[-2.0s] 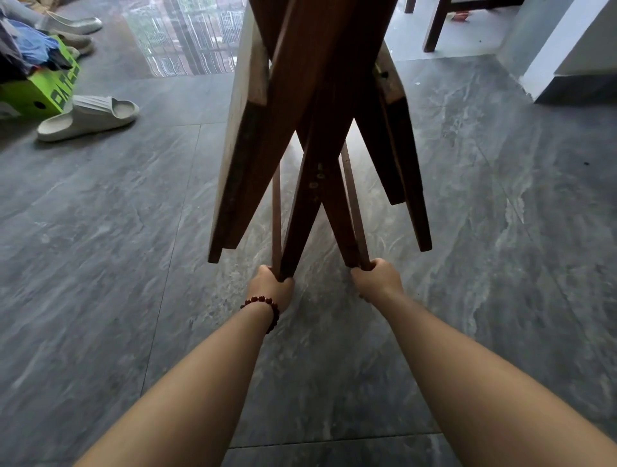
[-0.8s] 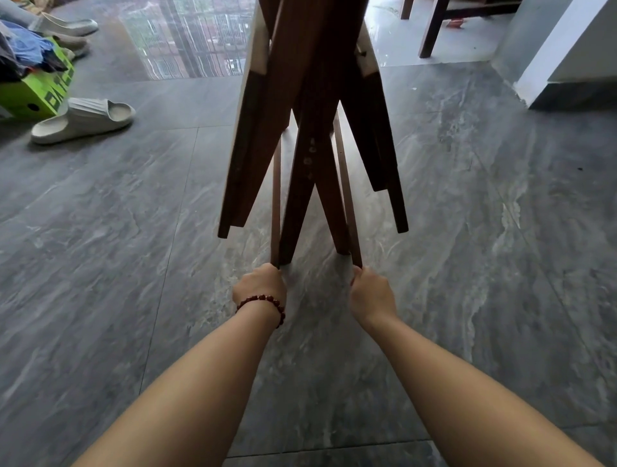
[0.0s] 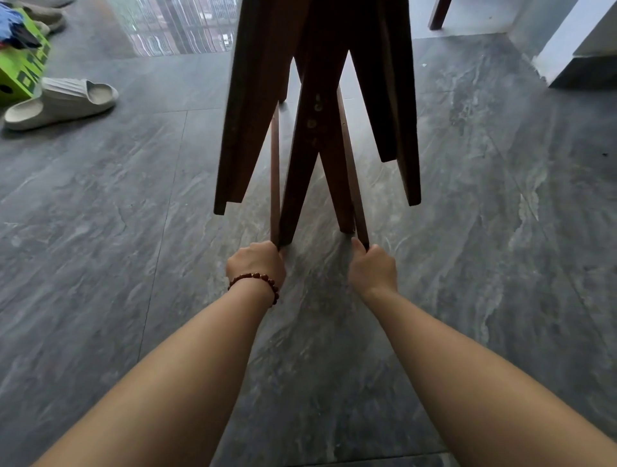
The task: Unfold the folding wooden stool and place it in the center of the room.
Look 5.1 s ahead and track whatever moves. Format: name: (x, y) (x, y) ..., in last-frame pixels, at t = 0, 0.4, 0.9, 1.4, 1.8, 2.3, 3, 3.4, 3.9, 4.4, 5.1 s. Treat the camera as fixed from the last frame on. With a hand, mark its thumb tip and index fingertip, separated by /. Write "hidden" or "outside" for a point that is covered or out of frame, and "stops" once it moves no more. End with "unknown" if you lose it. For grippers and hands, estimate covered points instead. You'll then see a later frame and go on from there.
folding wooden stool: (320, 67) (317, 58) outside outside outside outside outside outside outside outside outside
left hand: (277, 245)/(265, 253) (282, 238)/(263, 253) (305, 199)/(295, 216) (312, 128)/(308, 125) (306, 112)/(331, 76) outside/(290, 22) outside outside/(281, 10) outside/(274, 6) outside outside
right hand: (358, 234)/(362, 251) (354, 225)/(357, 244) (327, 196)/(321, 218) (311, 95)/(315, 123) (347, 26)/(329, 37) outside/(346, 22) outside outside outside outside outside

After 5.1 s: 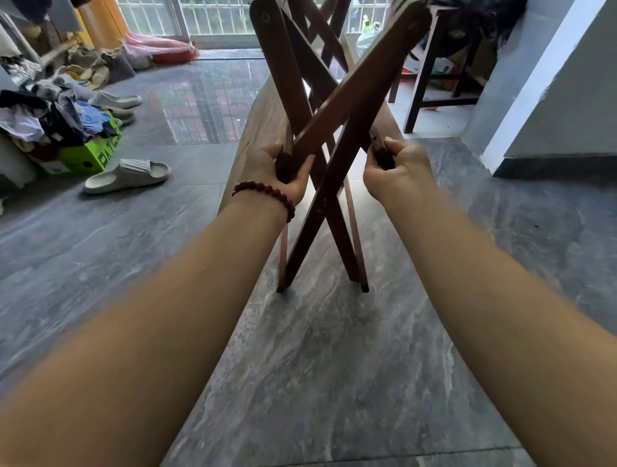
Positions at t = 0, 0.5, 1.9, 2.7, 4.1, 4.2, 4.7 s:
folding wooden stool: (326, 133) (322, 74) outside outside outside outside outside
left hand: (281, 146)/(291, 148) (280, 128)/(286, 125) (274, 144)/(276, 160) (242, 29)/(225, 173) (249, 4)/(155, 122) outside/(149, 115) (246, 2)/(162, 124)
right hand: (382, 137)/(378, 142) (391, 127)/(386, 120) outside/(490, 57) (489, 78)/(477, 141) (502, 32)/(599, 120) (509, 30)/(600, 120) (514, 35)/(616, 118)

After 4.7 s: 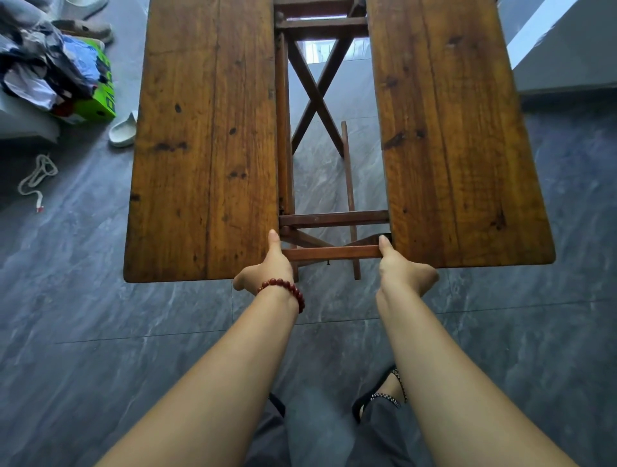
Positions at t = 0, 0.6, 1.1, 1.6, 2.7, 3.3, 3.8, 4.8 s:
folding wooden stool: (330, 125) (325, 130) (326, 133) (327, 135) (323, 113) (312, 111) (313, 121) (317, 135)
left hand: (274, 233)/(248, 272) (289, 245)/(266, 281) (290, 247)/(268, 283) (294, 265)/(290, 281) (291, 230)/(288, 250) (298, 221)/(291, 240) (309, 230)/(309, 245) (321, 231)/(318, 248)
right hand: (381, 237)/(417, 261) (392, 249)/(405, 268) (393, 249)/(401, 264) (389, 255)/(389, 270) (373, 228)/(369, 243) (344, 223)/(348, 239) (337, 225)/(347, 243) (335, 233)/(343, 246)

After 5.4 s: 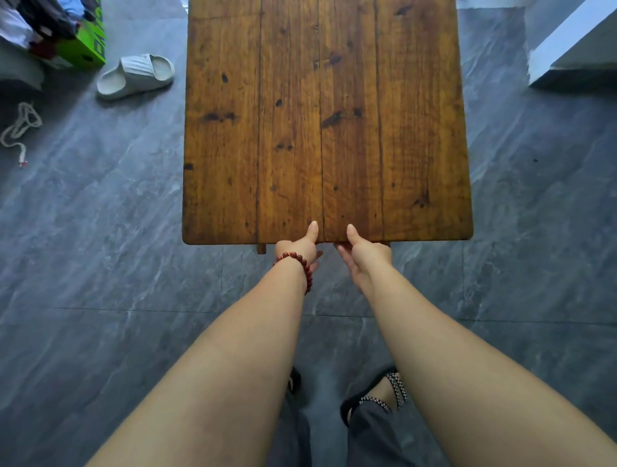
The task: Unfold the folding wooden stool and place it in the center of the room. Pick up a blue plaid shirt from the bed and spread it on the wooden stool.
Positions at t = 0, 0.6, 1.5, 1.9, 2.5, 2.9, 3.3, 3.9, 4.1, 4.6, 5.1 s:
left hand: (317, 223)/(302, 243) (300, 225)/(294, 239) (288, 232)/(278, 247) (284, 238)/(286, 251) (322, 189)/(320, 195) outside unknown
right hand: (345, 228)/(355, 236) (346, 231)/(354, 242) (333, 242)/(336, 251) (341, 243)/(343, 252) (350, 191)/(345, 196) outside unknown

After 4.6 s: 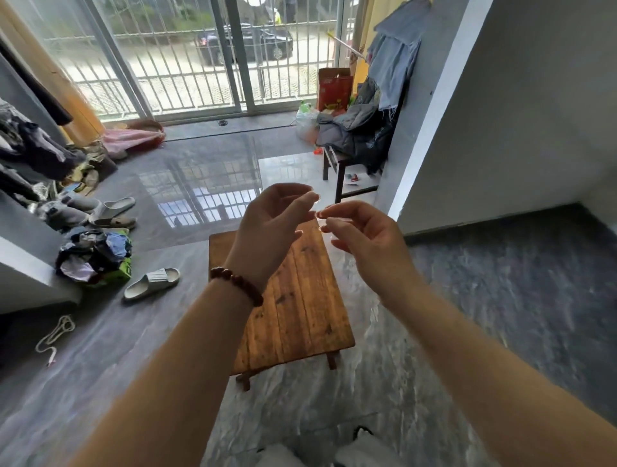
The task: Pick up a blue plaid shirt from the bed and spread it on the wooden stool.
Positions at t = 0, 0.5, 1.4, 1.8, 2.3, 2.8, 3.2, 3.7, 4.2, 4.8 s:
left hand: (314, 192)/(314, 187) (354, 234)/(352, 231) outside outside unknown
right hand: (326, 212)/(322, 211) (369, 246)/(364, 241) outside outside unknown

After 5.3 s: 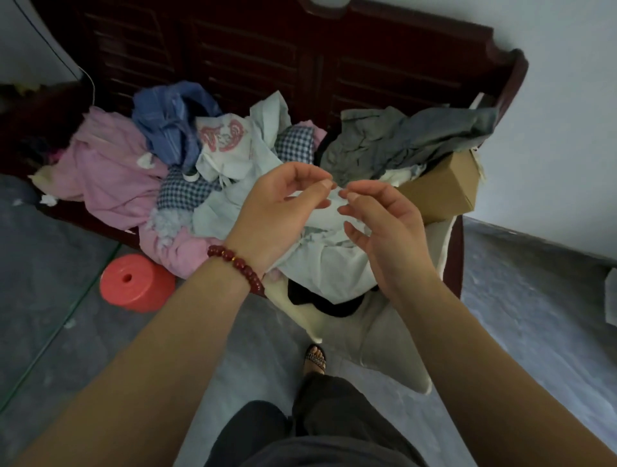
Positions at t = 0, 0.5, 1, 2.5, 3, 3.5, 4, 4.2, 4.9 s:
blue plaid shirt: (172, 120) (172, 120) (172, 120) (172, 120) (172, 120) (172, 120) (180, 125) (180, 131) (191, 138)
left hand: (329, 180)/(333, 176) (223, 105)/(223, 100) (163, 53)/(159, 47) (139, 19)/(135, 11) (153, 50)/(151, 46) (166, 82)/(167, 76) (155, 85)/(157, 72) (158, 85)/(163, 61) (173, 89)/(172, 92)
right hand: (346, 196)/(345, 188) (241, 116)/(237, 106) (182, 67)/(186, 54) (150, 30)/(152, 25) (162, 59)/(161, 56) (174, 92)/(190, 96) (170, 73)/(164, 74) (168, 66)/(164, 69) (185, 71)/(162, 62)

